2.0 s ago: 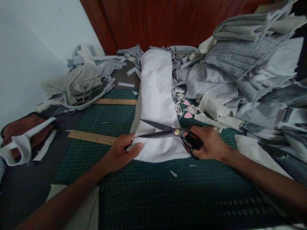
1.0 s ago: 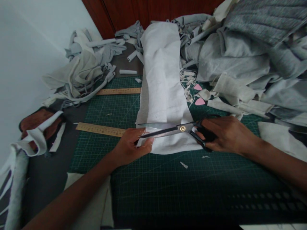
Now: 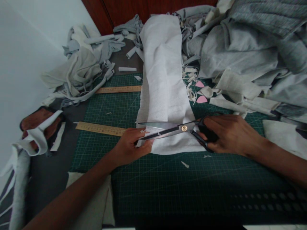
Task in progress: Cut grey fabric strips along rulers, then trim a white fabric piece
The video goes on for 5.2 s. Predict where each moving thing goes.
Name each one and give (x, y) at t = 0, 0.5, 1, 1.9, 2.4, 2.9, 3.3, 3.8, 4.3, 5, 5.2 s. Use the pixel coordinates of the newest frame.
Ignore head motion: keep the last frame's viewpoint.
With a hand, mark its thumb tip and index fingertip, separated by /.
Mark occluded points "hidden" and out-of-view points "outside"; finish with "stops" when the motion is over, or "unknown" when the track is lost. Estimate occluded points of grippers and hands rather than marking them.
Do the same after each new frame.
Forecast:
black tailor's scissors: (184, 128) (183, 129) (183, 129) (182, 130) (186, 122) (192, 114) (194, 118) (195, 119) (195, 120) (194, 122) (193, 123)
left hand: (151, 138)/(146, 148) (151, 137)/(146, 147) (151, 139)/(145, 148) (152, 138)/(147, 148) (151, 137)/(138, 149) (144, 135)/(148, 128) (143, 136)/(145, 134) (139, 135)/(142, 132) (138, 135)/(142, 135) (144, 134)/(129, 149) (146, 130)/(128, 150)
right hand: (202, 133)/(207, 134) (203, 135)/(206, 137) (205, 135)/(206, 137) (202, 136)/(205, 137) (203, 131)/(208, 132) (204, 127)/(212, 127) (205, 127)/(215, 131) (204, 127)/(215, 131) (207, 127)/(217, 131) (207, 128)/(215, 131) (207, 130)/(215, 132)

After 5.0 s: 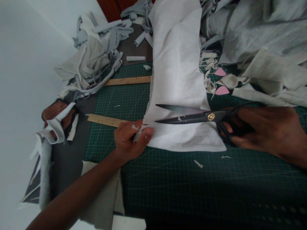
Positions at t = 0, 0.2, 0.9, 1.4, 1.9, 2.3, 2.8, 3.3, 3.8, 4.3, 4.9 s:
black tailor's scissors: (211, 117) (210, 118) (209, 117) (209, 115) (207, 117) (207, 118) (205, 122) (206, 120) (206, 121) (205, 123) (206, 129)
left hand: (155, 128)/(138, 143) (156, 123)/(137, 144) (156, 124)/(138, 142) (152, 121)/(140, 139) (152, 121)/(147, 130) (153, 121)/(148, 132) (155, 125)/(149, 137) (153, 123)/(145, 139) (151, 124)/(147, 137) (153, 128)/(145, 140) (160, 131)/(153, 141)
right hand: (228, 124)/(238, 128) (227, 126)/(237, 129) (227, 128)/(237, 133) (230, 127)/(240, 132) (227, 128)/(238, 133) (228, 129)/(237, 133) (229, 131)/(235, 135) (229, 130)/(234, 134) (230, 131)/(233, 135) (232, 131)/(232, 135) (232, 133)/(225, 134)

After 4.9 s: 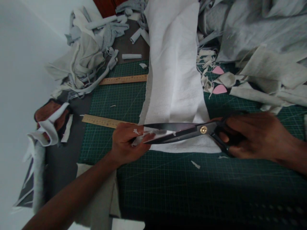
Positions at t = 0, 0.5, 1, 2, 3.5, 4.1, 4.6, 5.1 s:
black tailor's scissors: (203, 129) (202, 128) (200, 129) (201, 130) (204, 124) (205, 128) (208, 117) (207, 93)
left hand: (155, 133)/(148, 143) (152, 132)/(149, 140) (156, 139)/(151, 143) (157, 136)/(150, 144) (150, 132)/(145, 141) (156, 136)/(155, 142) (146, 131)/(141, 142) (146, 99)/(151, 105)
right hand: (229, 134)/(223, 135) (228, 132)/(220, 131) (220, 132)/(223, 135) (223, 135)/(220, 133) (231, 131)/(231, 136) (229, 133)/(229, 137) (228, 127)/(237, 131) (226, 113)/(230, 114)

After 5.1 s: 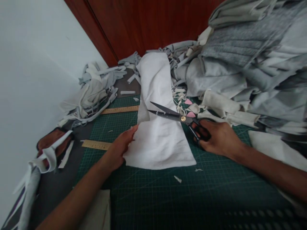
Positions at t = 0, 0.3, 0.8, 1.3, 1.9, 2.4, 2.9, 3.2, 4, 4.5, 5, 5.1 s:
black tailor's scissors: (183, 119) (183, 114) (179, 117) (180, 120) (182, 121) (183, 122) (184, 121) (191, 116) (184, 122) (184, 122) (187, 119) (186, 121)
long white fabric piece: (157, 107) (158, 111) (153, 109) (151, 109) stops
left hand: (137, 127)/(142, 130) (148, 131)/(146, 131) (144, 114)/(144, 124) (139, 115)/(138, 123) (146, 121)/(141, 123) (147, 124)/(136, 125) (149, 124)/(143, 123) (150, 123)/(143, 124) (146, 122)/(135, 125) (148, 123)/(137, 126) (151, 126)/(140, 125) (148, 123)/(138, 125)

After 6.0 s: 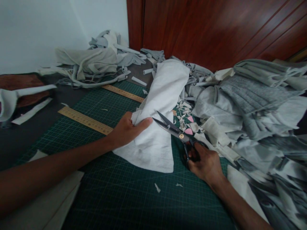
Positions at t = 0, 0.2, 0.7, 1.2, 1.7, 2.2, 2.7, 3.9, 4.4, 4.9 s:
left hand: (151, 121)/(143, 126) (154, 123)/(146, 129) (147, 118)/(139, 126) (149, 123)/(140, 132) (152, 126)/(150, 131) (148, 120)/(138, 130) (149, 121)/(138, 131) (149, 123)/(139, 133) stops

